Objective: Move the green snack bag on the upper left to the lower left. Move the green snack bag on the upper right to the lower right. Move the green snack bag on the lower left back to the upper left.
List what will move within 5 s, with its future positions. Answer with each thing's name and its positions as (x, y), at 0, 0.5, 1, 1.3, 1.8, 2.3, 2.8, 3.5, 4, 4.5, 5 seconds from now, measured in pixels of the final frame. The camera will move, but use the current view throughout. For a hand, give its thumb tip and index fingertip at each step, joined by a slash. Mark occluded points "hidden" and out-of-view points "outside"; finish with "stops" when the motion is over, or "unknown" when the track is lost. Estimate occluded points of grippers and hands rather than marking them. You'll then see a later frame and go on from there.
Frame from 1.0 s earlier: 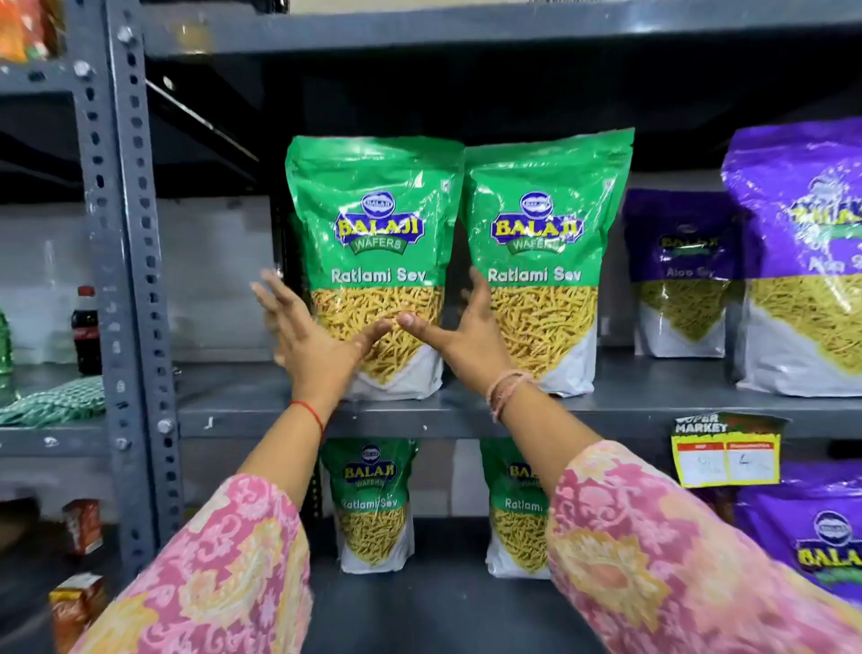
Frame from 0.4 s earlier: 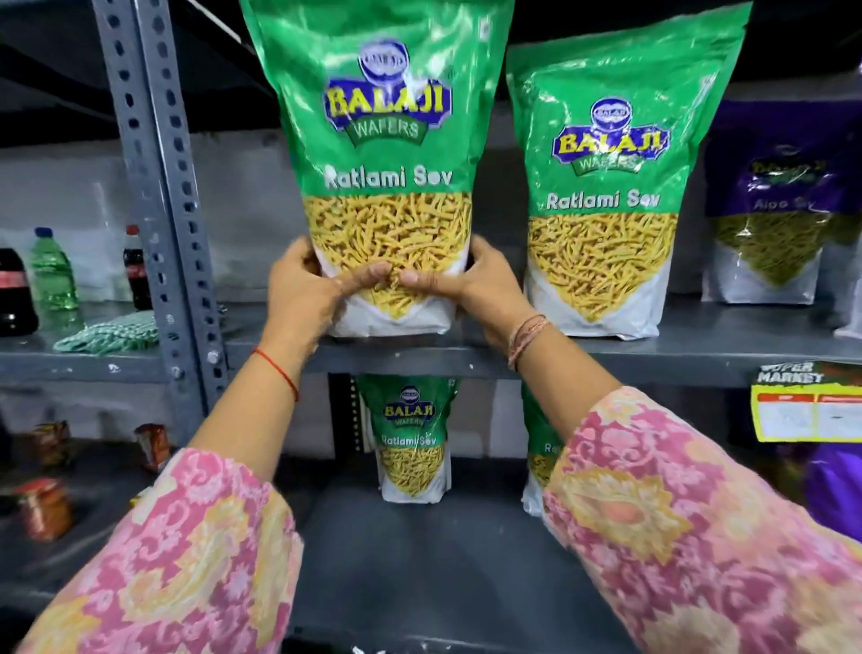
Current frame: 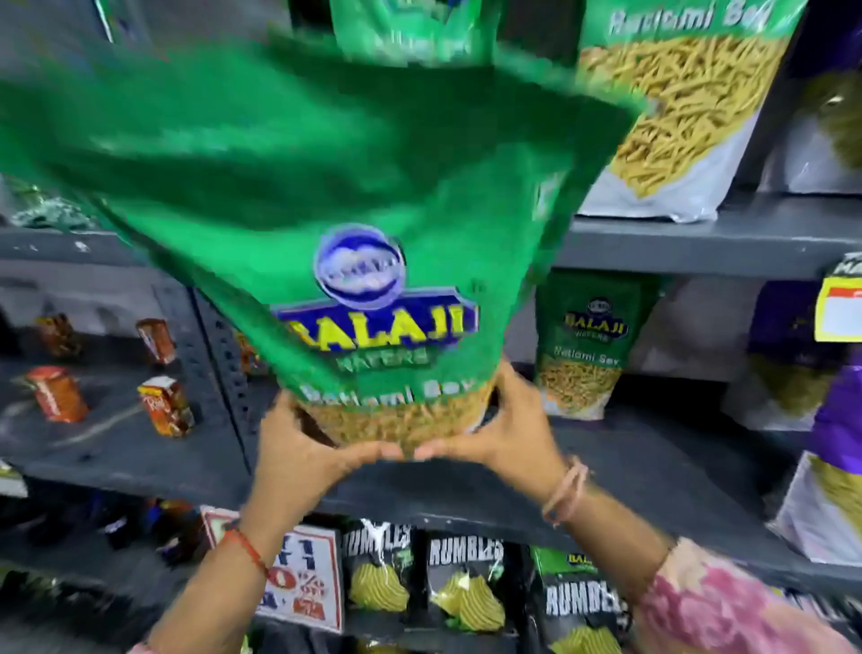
green Balaji Ratlami Sev bag: (370, 276) (426, 355) (431, 371) stops
green Balaji Ratlami Sev bag: (680, 81) (680, 81) (680, 81) (680, 81) outside (604, 395) (572, 384) stops
green Balaji Ratlami Sev bag: (411, 30) (411, 30) (411, 30) (411, 30) (411, 30) (411, 30) (411, 30) (411, 30) outside (361, 20) (361, 20)
green Balaji Ratlami Sev bag: hidden hidden hidden hidden hidden (675, 16) (675, 16) (675, 16) (675, 16) (675, 16) (666, 35)
left hand: (392, 471)/(341, 378) (423, 439)/(410, 404) (456, 364)/(427, 352) (659, 59)/(563, 37) (697, 104)/(652, 81) (618, 497)/(556, 461) (548, 449)/(530, 411) (394, 122)/(356, 102) (347, 130)/(345, 94) (305, 141)/(283, 99) (604, 158)/(600, 139)
right hand: (418, 459)/(448, 361) (436, 445)/(456, 398) (495, 379)/(551, 329) (712, 71)/(823, 44) (698, 136)/(747, 99) (615, 513)/(633, 442) (566, 468)/(604, 425) (452, 115)/(509, 91) (398, 129)/(446, 96) (391, 147)/(473, 83) (640, 160)/(664, 138)

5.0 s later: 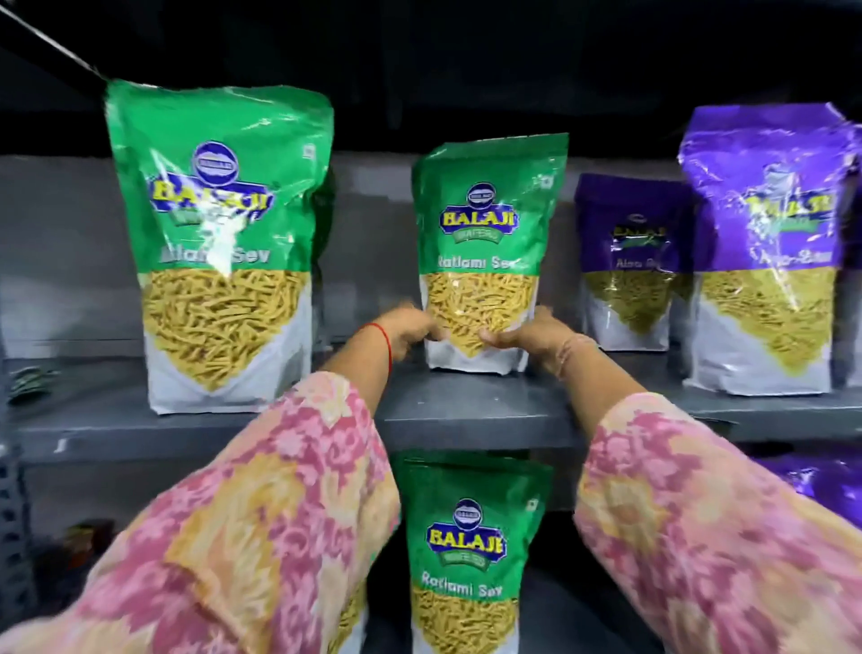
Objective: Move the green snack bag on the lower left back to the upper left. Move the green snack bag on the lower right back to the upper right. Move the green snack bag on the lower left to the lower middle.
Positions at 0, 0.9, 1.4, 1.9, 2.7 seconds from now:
green Balaji Ratlami Sev bag: (350, 614) (350, 614) (350, 614) (207, 603) (235, 595)
green Balaji Ratlami Sev bag: (482, 253) (498, 245) (513, 333) hidden hidden
left hand: (450, 341)/(444, 328) (455, 347)/(430, 315) outside/(246, 599) outside outside/(388, 599)
right hand: (479, 342)/(497, 320) (504, 360)/(571, 300) outside/(376, 585) outside/(304, 648) outside/(520, 599)

